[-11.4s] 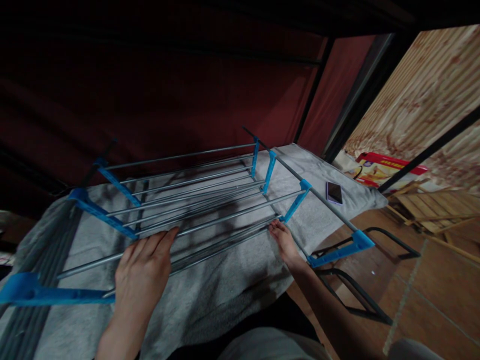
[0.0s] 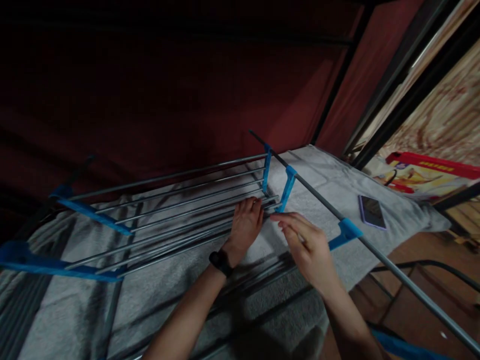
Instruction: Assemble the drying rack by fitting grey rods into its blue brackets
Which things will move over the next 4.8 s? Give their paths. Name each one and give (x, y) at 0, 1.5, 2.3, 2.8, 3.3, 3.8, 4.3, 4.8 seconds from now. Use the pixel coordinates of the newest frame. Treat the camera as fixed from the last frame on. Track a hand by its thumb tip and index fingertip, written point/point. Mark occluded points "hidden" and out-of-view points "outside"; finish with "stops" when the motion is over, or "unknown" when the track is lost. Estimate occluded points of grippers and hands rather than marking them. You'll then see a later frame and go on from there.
left hand: (261, 212)/(263, 202) (280, 205)/(280, 199) (284, 199)/(280, 199) (282, 197)/(280, 199) (281, 197)/(280, 199) (282, 197)/(280, 199) (282, 197)/(279, 199) (277, 198)/(279, 196)

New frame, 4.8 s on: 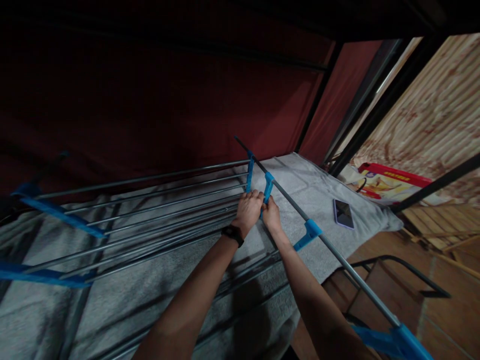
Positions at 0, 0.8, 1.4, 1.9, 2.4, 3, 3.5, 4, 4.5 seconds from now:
drying rack frame with blue brackets: (184, 226) (183, 226) (184, 227) (189, 232) (185, 237) stops
left hand: (259, 200)/(262, 198) (246, 206)/(245, 198) (246, 207)/(245, 204) (247, 209)/(245, 202) (218, 218)/(216, 216) (216, 234)/(225, 222) (220, 225)/(224, 218) (220, 234)/(228, 222) (221, 236)/(227, 231)
right hand: (263, 204)/(261, 201) (263, 204)/(261, 201) (263, 205)/(262, 202) (263, 205)/(263, 203) (263, 206)/(262, 203) (262, 207)/(261, 203) (262, 215)/(259, 207) (263, 218)/(259, 212) (263, 225)/(259, 216)

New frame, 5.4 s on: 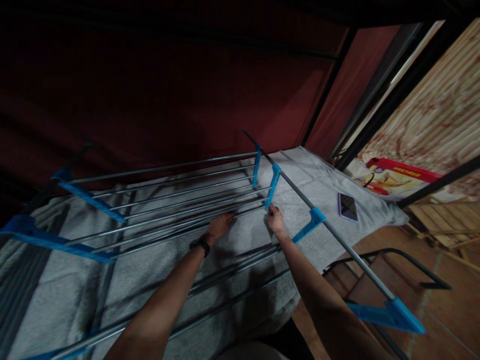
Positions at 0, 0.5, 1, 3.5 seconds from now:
left hand: (231, 220)/(236, 216) (231, 220)/(236, 216) (230, 221)/(235, 217) (220, 217)/(221, 213)

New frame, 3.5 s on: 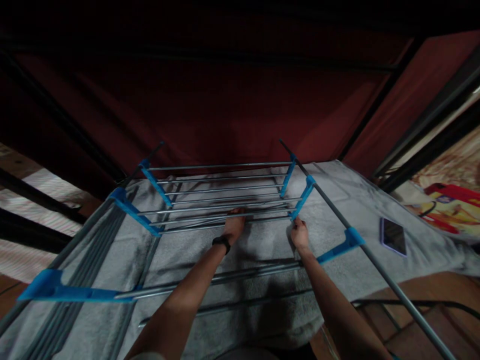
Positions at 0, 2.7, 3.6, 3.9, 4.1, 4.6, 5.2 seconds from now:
grey metal rod: (225, 216) (231, 189) (218, 194) (214, 196) (212, 194) (204, 192) (206, 194)
left hand: (248, 217)/(249, 213) (242, 197)/(245, 196) (233, 196)/(244, 189) stops
right hand: (294, 229)/(292, 218) (295, 228)/(293, 216) (293, 230)/(292, 216) (292, 228)/(293, 214) (294, 228)/(297, 216) (306, 208)/(310, 196) (305, 199)/(306, 186)

